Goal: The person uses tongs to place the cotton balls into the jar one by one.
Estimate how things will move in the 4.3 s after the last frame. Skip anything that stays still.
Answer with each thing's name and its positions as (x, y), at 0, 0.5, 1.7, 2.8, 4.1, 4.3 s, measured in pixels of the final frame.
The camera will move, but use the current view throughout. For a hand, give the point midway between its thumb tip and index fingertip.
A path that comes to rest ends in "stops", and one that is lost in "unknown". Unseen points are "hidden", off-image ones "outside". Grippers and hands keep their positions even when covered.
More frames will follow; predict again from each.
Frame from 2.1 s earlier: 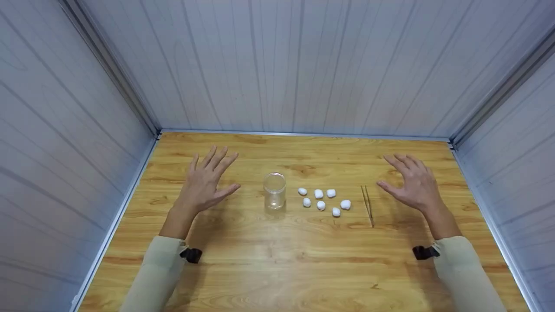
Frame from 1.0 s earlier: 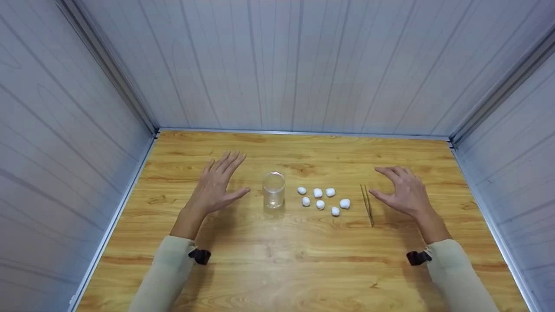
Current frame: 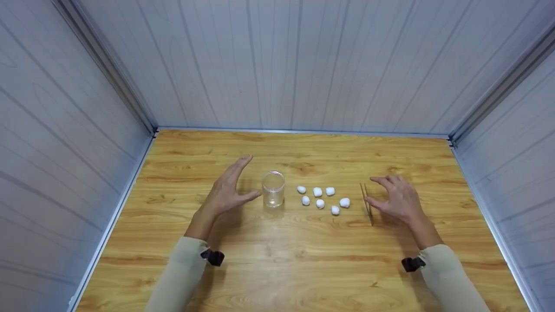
left hand: (253, 173) (257, 176) (264, 183) (269, 187) stops
right hand: (366, 188) (365, 191) (365, 199) stops

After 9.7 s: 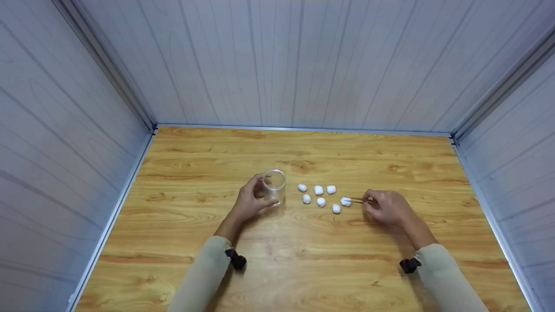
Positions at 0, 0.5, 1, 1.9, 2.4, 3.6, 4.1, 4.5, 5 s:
metal tweezers: (362, 200) (362, 201) (362, 201) (362, 192) (354, 185) (329, 174) (319, 171) (310, 171) (300, 172)
white cotton ball: (346, 202) (346, 203) (346, 203) (345, 192) (336, 185) (310, 174) (299, 171) (291, 170) (282, 172)
right hand: (362, 202) (361, 201) (361, 202) (361, 192) (352, 185) (327, 175) (317, 172) (308, 172) (300, 173)

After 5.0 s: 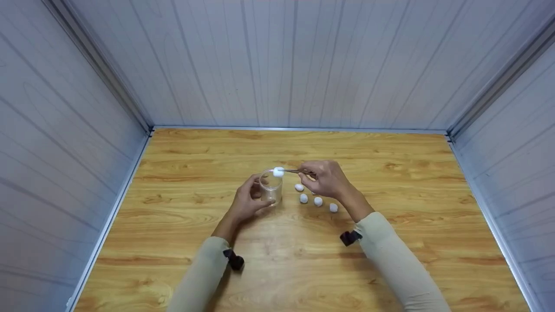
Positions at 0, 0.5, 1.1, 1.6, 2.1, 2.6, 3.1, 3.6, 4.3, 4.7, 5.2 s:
metal tweezers: (297, 172) (293, 174) (291, 175) (291, 175) (297, 174) (307, 172) (318, 174) (326, 175) (344, 176) (349, 176) (348, 181)
white cotton ball: (278, 172) (275, 174) (276, 196) stops
right hand: (296, 172) (293, 173) (293, 175) (291, 175) (298, 174) (307, 171) (315, 173) (324, 175) (342, 176) (347, 177) (346, 182)

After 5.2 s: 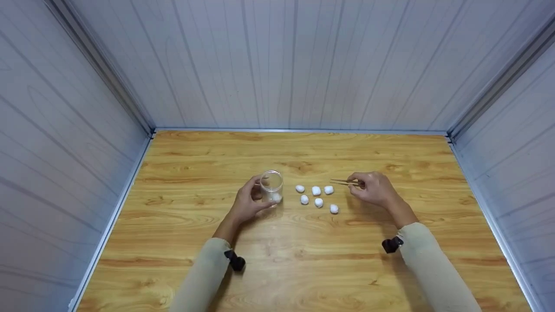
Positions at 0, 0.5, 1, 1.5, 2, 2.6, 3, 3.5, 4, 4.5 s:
white cotton ball: (329, 190) (329, 190) (329, 190) (329, 190) (329, 190) (329, 190) (330, 189) (331, 187) (332, 181) (331, 177)

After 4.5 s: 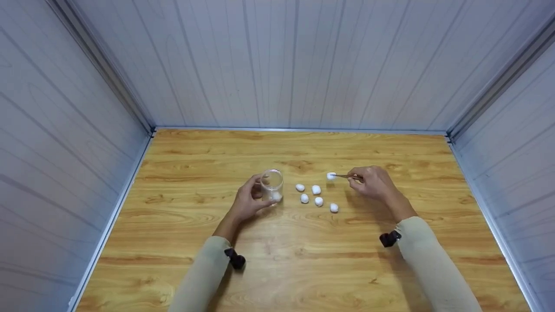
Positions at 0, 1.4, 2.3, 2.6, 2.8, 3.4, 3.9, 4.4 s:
metal tweezers: (349, 176) (334, 172) (323, 171) (319, 169) (316, 168) (306, 167) (297, 170) (291, 174)
white cotton ball: (331, 176) (317, 170) (305, 169) (301, 168) (298, 167) (288, 166) (279, 170) (273, 173)
right hand: (347, 177) (332, 172) (322, 172) (318, 170) (315, 169) (305, 167) (296, 171) (291, 173)

